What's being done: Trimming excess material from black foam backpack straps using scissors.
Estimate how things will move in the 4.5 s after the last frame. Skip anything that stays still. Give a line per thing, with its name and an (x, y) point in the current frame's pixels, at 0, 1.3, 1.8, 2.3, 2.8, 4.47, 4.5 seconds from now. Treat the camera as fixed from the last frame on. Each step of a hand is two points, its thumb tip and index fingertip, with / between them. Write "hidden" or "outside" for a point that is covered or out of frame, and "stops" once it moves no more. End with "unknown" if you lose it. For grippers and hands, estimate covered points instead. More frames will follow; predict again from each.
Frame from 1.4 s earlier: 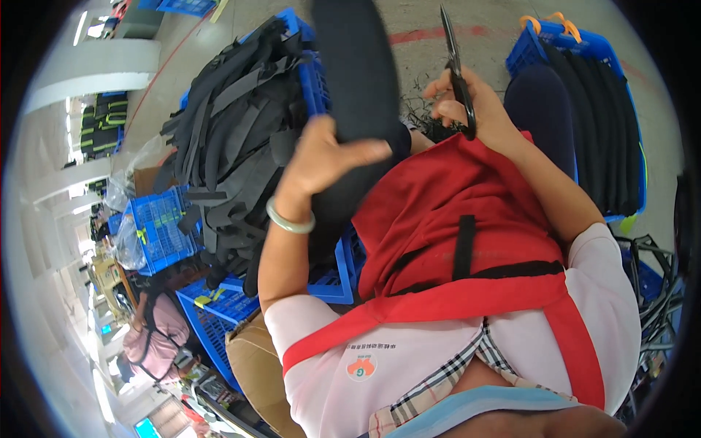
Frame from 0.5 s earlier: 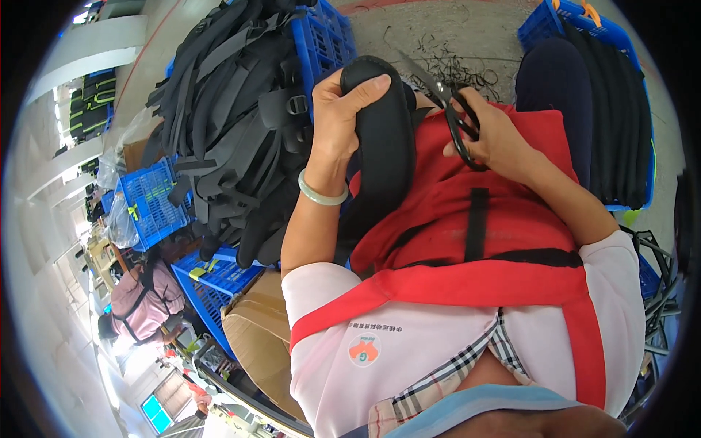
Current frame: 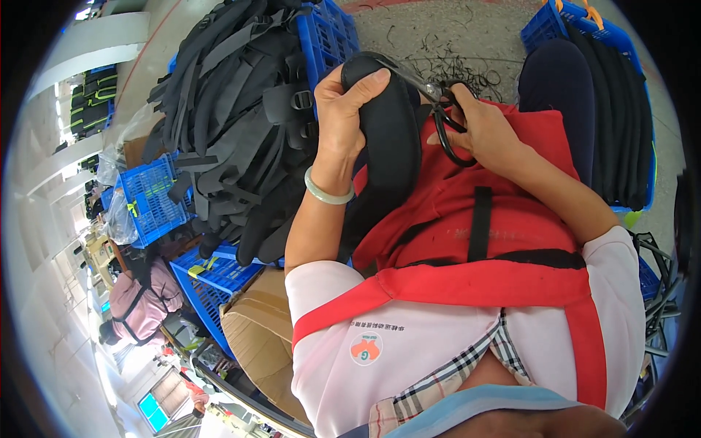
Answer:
black-handled scissors: (436, 95) (453, 93) (469, 98) (525, 18) (466, 60) (462, 112) (462, 113)
black foam backpack strap: hidden (399, 169) (401, 170) (407, 104) (321, 69) (325, 74) (325, 74)
right hand: (431, 141)/(449, 101) (453, 126)/(465, 97) (466, 126)/(475, 114) (486, 22)/(484, 25) (440, 89)/(442, 72) (467, 153)/(481, 129) (467, 152)/(481, 127)

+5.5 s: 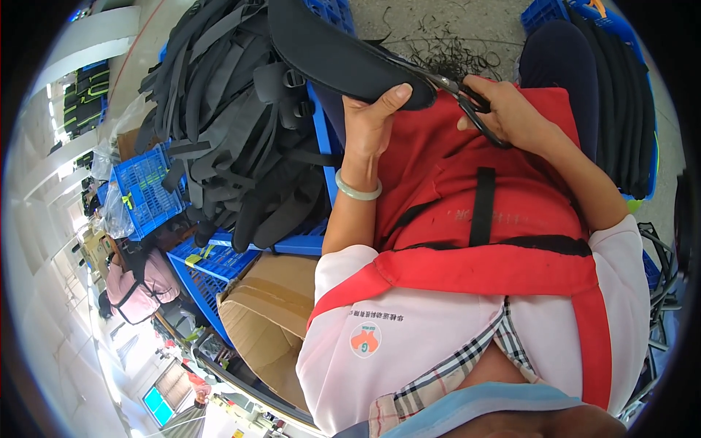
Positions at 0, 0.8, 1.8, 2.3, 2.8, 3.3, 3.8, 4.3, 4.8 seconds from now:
black-handled scissors: (456, 92) (448, 90) (436, 81) (429, 76) (436, 78) (434, 76) (434, 75) (436, 77) (443, 78)
black foam backpack strap: (320, 55) (334, 51) (340, 51) (342, 51) (345, 56) (347, 58) (346, 61) (353, 60) (360, 64)
left hand: (405, 86)/(394, 70) (392, 81)/(381, 67) (386, 77)/(377, 59) (382, 74)/(373, 57) (357, 68)/(364, 53) (381, 72)/(370, 53) (376, 71)/(364, 56) (385, 76)/(374, 58) (397, 79)/(390, 68)
right hand: (458, 128)/(471, 104) (458, 145)/(460, 94) (446, 110)/(447, 79) (447, 113)/(446, 78) (450, 103)/(449, 82) (448, 113)/(448, 74) (454, 111)/(451, 78) (454, 109)/(450, 74) (454, 101)/(458, 81)

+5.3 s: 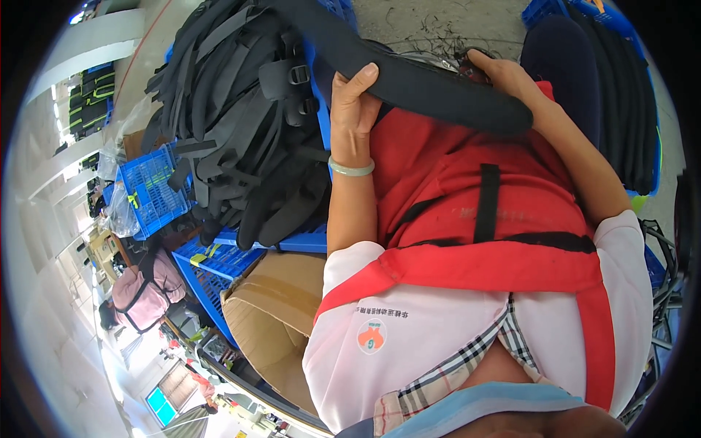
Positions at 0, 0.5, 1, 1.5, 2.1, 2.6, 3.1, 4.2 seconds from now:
black-handled scissors: (453, 66) (457, 69) (462, 72) (463, 77) (458, 77) (461, 82) (455, 85) (452, 85)
black foam backpack strap: (383, 74) (369, 69) (366, 68) (361, 68) (355, 72) (359, 74) (360, 77) (374, 81)
left hand: (377, 66)/(369, 52) (387, 74)/(372, 56) (388, 77)/(375, 58) (390, 81)/(374, 61) (390, 84)/(374, 64) (395, 86)/(379, 66) (398, 89)/(380, 67) (402, 92)/(390, 74)
right hand: (473, 85)/(474, 67) (482, 95)/(468, 64) (490, 103)/(475, 69) (488, 117)/(472, 74) (482, 109)/(468, 70) (485, 122)/(471, 79) (475, 115)/(469, 87) (468, 108)/(461, 84)

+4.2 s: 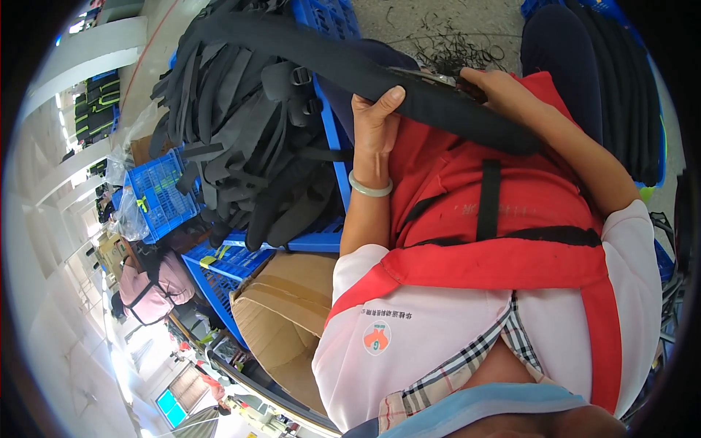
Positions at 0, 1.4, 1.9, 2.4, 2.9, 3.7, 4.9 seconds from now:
black-handled scissors: (450, 81) (595, 38) (583, 64) hidden outside (430, 24) (404, 84)
black foam backpack strap: (372, 80) (540, 2) (600, 72) hidden hidden hidden hidden
left hand: (399, 89)/(386, 72) (398, 35)/(402, 25) (429, 51)/(431, 42) (524, 55)/(515, 20) (506, 86)/(505, 76) (293, 131)/(294, 125) (284, 88)/(291, 79)
right hand: (467, 103)/(459, 79) (571, 34)/(570, 35) (569, 65)/(573, 68) outside (446, 13)/(447, 7) (433, 30)/(435, 25) (405, 120)/(399, 97)

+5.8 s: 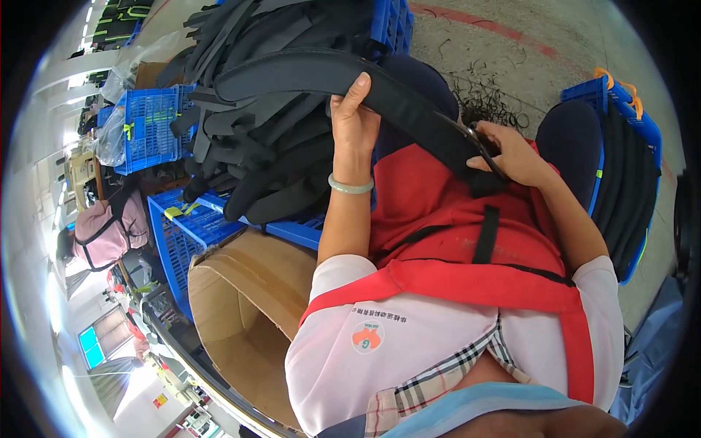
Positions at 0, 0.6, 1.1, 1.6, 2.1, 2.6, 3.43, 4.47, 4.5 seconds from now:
black-handled scissors: (473, 138) (458, 119) (465, 120) (468, 118) (465, 109) (473, 110) (488, 100) (502, 92) (501, 92)
black foam backpack strap: (367, 85) (391, 82) (395, 84) (397, 83) (395, 82) (402, 80) (420, 69) (465, 78) (464, 79)
left hand: (364, 77)/(357, 64) (405, 96)/(395, 76) (410, 96)/(401, 77) (419, 100)/(413, 80) (419, 89)/(406, 73) (428, 95)/(418, 73) (439, 75)/(426, 55) (461, 68)/(449, 47) (461, 69)/(449, 47)
right hand: (470, 165)/(476, 143) (456, 162)/(471, 120) (460, 160)/(474, 130) (461, 149)/(475, 129) (455, 142)/(473, 116) (464, 139)/(481, 122) (480, 139)/(496, 107) (490, 128)/(507, 96) (490, 128)/(506, 95)

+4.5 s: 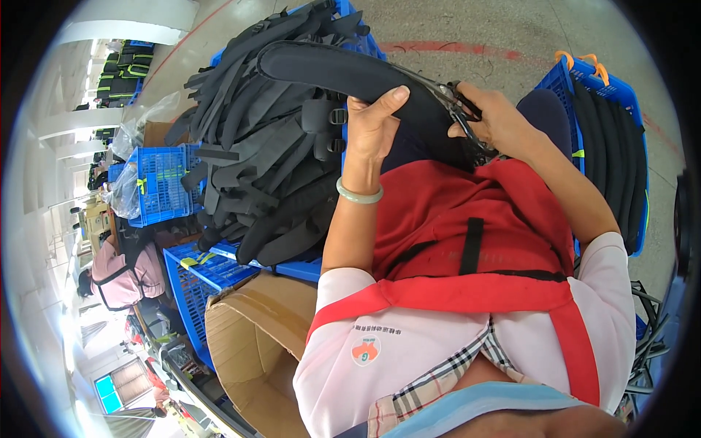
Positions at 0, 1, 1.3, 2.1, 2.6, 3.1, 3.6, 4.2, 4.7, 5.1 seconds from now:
black-handled scissors: (451, 102) (457, 108) (463, 106) (505, 108) (495, 107) (486, 131) (488, 131) (486, 132) (487, 134) (496, 133)
black foam backpack strap: (411, 99) (431, 113) (438, 111) (457, 137) (457, 142) hidden hidden (458, 150) (459, 152) (464, 154)
left hand: (406, 91)/(392, 76) (411, 98)/(401, 80) (431, 94)/(406, 63) (449, 102)/(443, 86) (438, 102)/(439, 98) unknown
right hand: (448, 136)/(458, 103) (447, 134)/(461, 110) (455, 127)/(466, 112) (487, 131)/(490, 120) (485, 132)/(495, 111) (479, 164)/(499, 132) (480, 165)/(502, 131) (480, 169)/(500, 135) (486, 169)/(501, 140) (491, 163)/(510, 139)

